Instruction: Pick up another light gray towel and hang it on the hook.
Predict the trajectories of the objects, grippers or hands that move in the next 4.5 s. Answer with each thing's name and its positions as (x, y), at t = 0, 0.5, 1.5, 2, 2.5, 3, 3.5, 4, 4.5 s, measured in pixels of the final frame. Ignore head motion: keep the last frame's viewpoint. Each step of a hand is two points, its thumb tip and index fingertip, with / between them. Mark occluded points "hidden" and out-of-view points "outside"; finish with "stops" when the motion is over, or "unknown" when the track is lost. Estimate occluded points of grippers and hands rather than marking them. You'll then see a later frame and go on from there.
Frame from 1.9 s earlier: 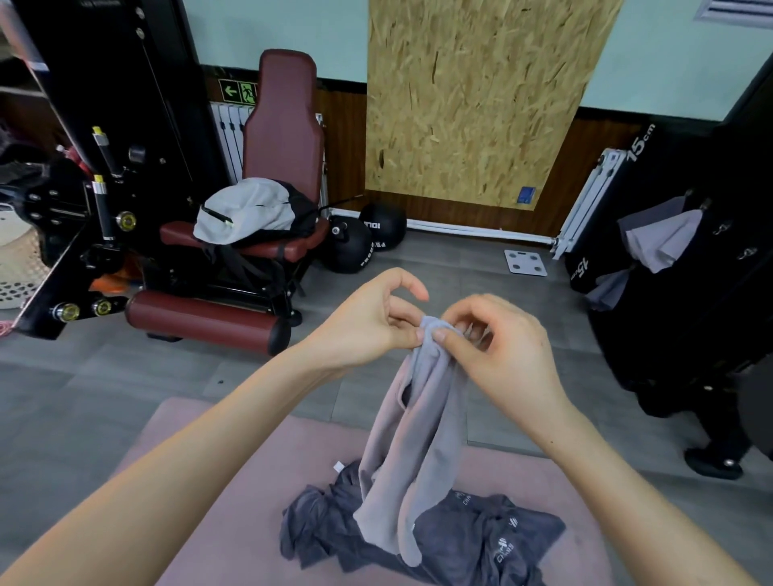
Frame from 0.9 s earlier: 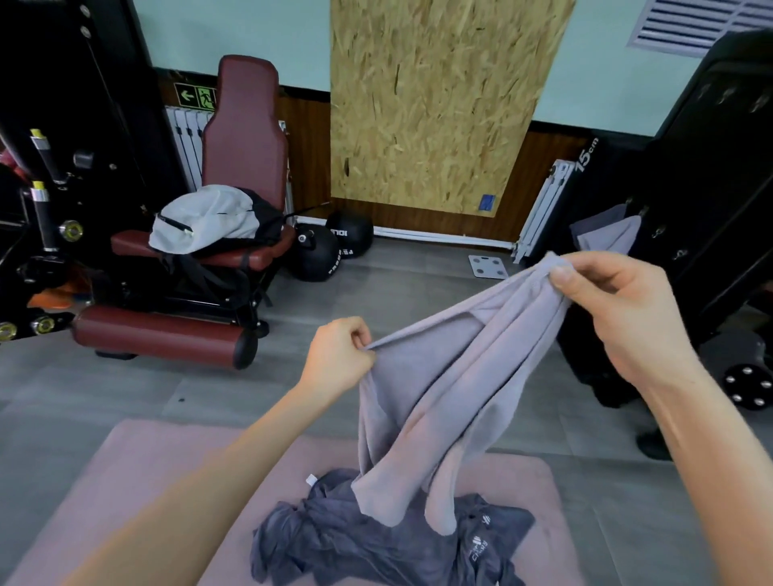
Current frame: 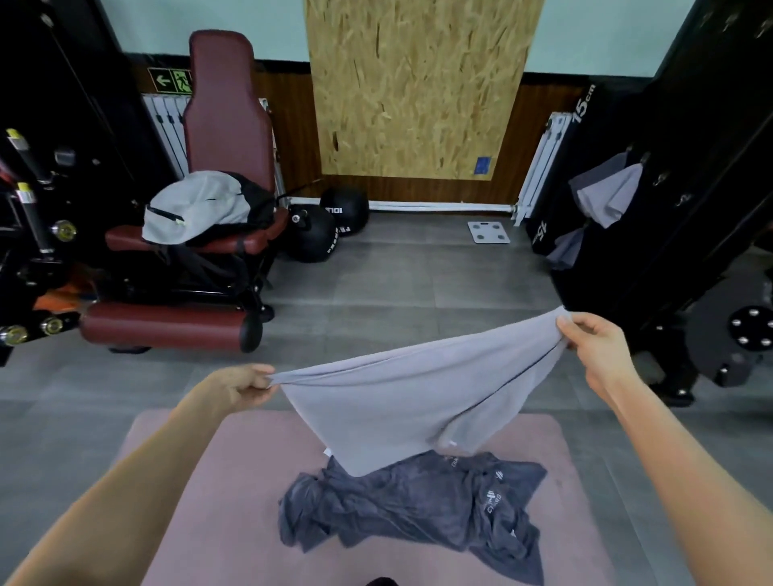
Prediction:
light gray towel: (417, 393) (433, 401) (422, 393) (427, 392) (411, 397) (394, 403) (383, 406) (369, 374) (402, 356)
left hand: (259, 393)/(271, 377) (311, 372)/(296, 381) (284, 343)/(285, 344) (289, 343)/(306, 345) (371, 365)/(380, 359) (409, 334)/(396, 358) (376, 366)/(376, 363) (307, 325)/(309, 323) (299, 292)/(322, 280)
right hand: (557, 319)/(554, 320) (573, 340)/(573, 339) (559, 327)/(553, 332) (569, 358)/(565, 361) (457, 355)/(468, 361) (399, 359)/(387, 357) (443, 377)/(430, 342) (445, 344)/(447, 343) (452, 311)/(446, 299)

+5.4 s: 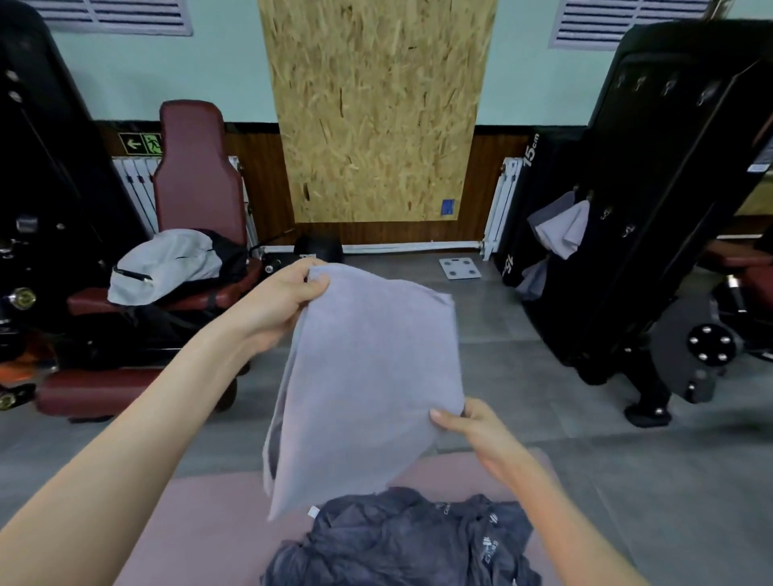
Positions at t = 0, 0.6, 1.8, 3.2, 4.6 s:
light gray towel: (368, 381) (417, 412) (432, 417) (508, 300) (544, 187)
left hand: (329, 277)/(342, 278) (284, 374)/(289, 360) (355, 381)/(355, 375) (463, 267)/(463, 255) (523, 190)/(524, 190)
right hand: (425, 419)/(421, 407) (434, 354)/(425, 350) (474, 352)/(463, 342) (547, 268)/(542, 268) (568, 191)/(569, 191)

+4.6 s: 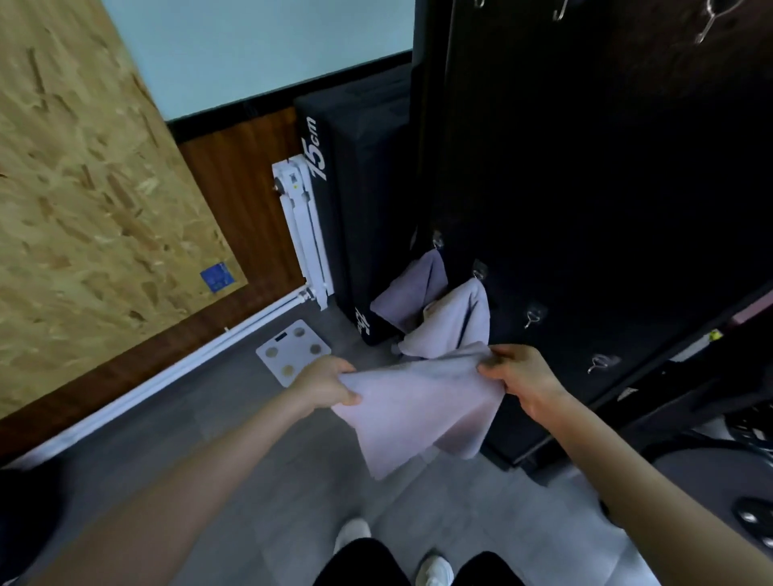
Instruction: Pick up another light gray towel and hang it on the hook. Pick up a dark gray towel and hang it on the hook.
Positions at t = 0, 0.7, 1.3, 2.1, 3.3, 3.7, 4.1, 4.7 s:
light gray towel: (420, 405) (489, 412) (504, 383) (490, 393) (508, 385) (497, 357) stops
left hand: (362, 398)/(362, 377) (485, 351)/(505, 328) (517, 320)/(520, 322) (521, 319)/(521, 338) (550, 342)/(535, 334) (701, 488)/(689, 482) outside unknown
right hand: (479, 374)/(474, 356) (496, 353)/(485, 344) (539, 335)/(544, 337) (535, 333)/(530, 333) (555, 401)/(550, 392) outside/(645, 578) outside unknown

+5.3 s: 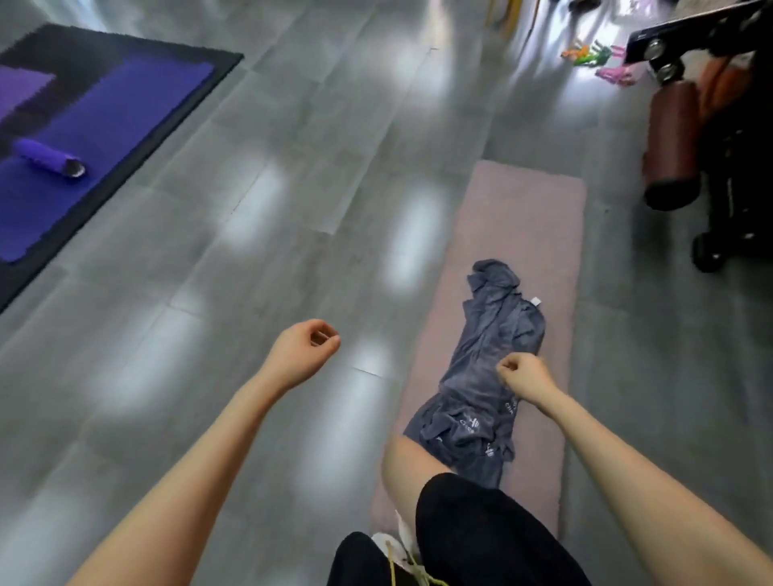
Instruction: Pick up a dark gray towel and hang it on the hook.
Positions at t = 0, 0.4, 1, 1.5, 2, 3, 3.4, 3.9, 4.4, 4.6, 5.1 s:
dark gray towel: hidden hidden hidden (496, 316) (487, 353) (534, 263) (584, 196) (639, 165) (670, 149) (668, 109) (613, 85)
left hand: (336, 339)/(336, 342) (344, 214)/(344, 219) (453, 194)/(458, 195) (483, 275)/(484, 276) (464, 317)/(465, 320) (562, 246)/(557, 243) (613, 146)/(647, 141) outside outside (738, 12)/outside outside
right hand: (502, 369)/(500, 380) (473, 315)/(466, 319) (483, 273)/(477, 274) (467, 314)/(469, 319) (450, 345)/(456, 342) (533, 263)/(545, 281) (606, 215)/(636, 211) (662, 271)/(675, 274) (757, 196)/(770, 192) (761, 60)/outside outside

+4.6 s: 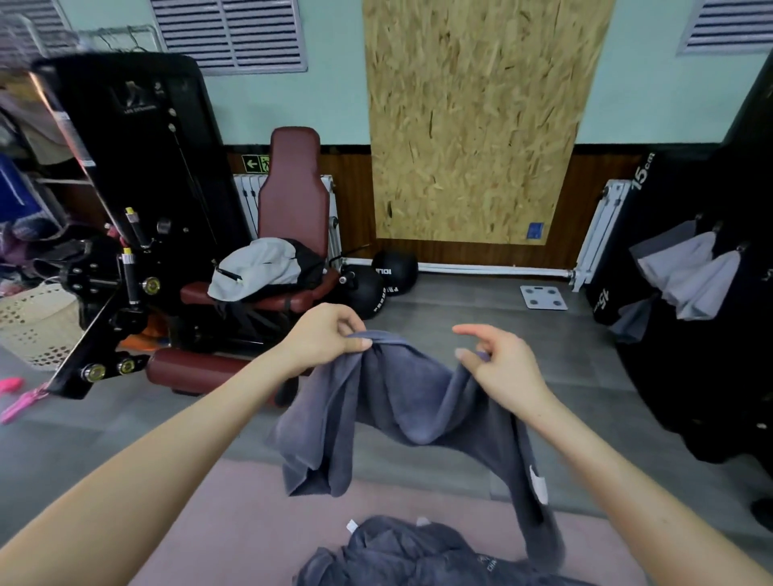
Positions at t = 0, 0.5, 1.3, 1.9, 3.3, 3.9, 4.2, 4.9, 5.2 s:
dark gray towel: (413, 405) (412, 457) (473, 432) (442, 431) (408, 434) (408, 503) (397, 521) (398, 494) (420, 508)
left hand: (371, 345)/(363, 339) (396, 350)/(395, 340) (379, 369)/(379, 371) (376, 338)/(366, 350) (371, 331)/(365, 330) (336, 391)/(330, 380) (349, 404)/(341, 395) (391, 381)/(398, 365) (405, 409)/(412, 361)
right hand: (459, 349)/(452, 328) (397, 343)/(408, 350) (477, 312)/(492, 322) (526, 376)/(536, 357) (505, 471)/(523, 478) (459, 430)/(449, 429) (453, 468)/(430, 440) (386, 380)/(387, 379) (388, 380)/(414, 373)

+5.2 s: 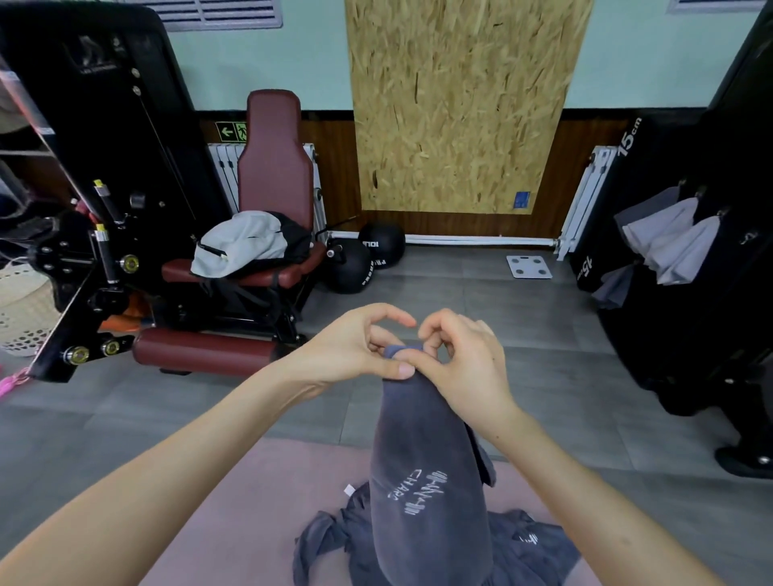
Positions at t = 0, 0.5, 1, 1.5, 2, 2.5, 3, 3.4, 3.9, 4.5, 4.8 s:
dark gray towel: (429, 471) (384, 440) (375, 365) (357, 399) (357, 423) (391, 438) (434, 442) (430, 424) (459, 445) (430, 441) (457, 410)
left hand: (413, 378)/(417, 332) (402, 335)/(411, 308) (355, 253)/(353, 230) (301, 236)/(296, 212) (239, 309)/(232, 296) (263, 363)/(273, 358) (298, 335)/(305, 330) (314, 317)/(319, 312) (307, 344)/(314, 338) (323, 357)/(326, 353) (361, 347)/(371, 332)
right hand: (396, 350)/(421, 343) (429, 414)/(440, 416) (399, 412)/(414, 402) (447, 451)/(455, 445) (492, 419)/(501, 423) (568, 421)/(554, 400) (591, 420)/(594, 409) (591, 459)/(603, 439) (603, 404)/(609, 406) (582, 351)/(600, 363) (554, 352)/(563, 356)

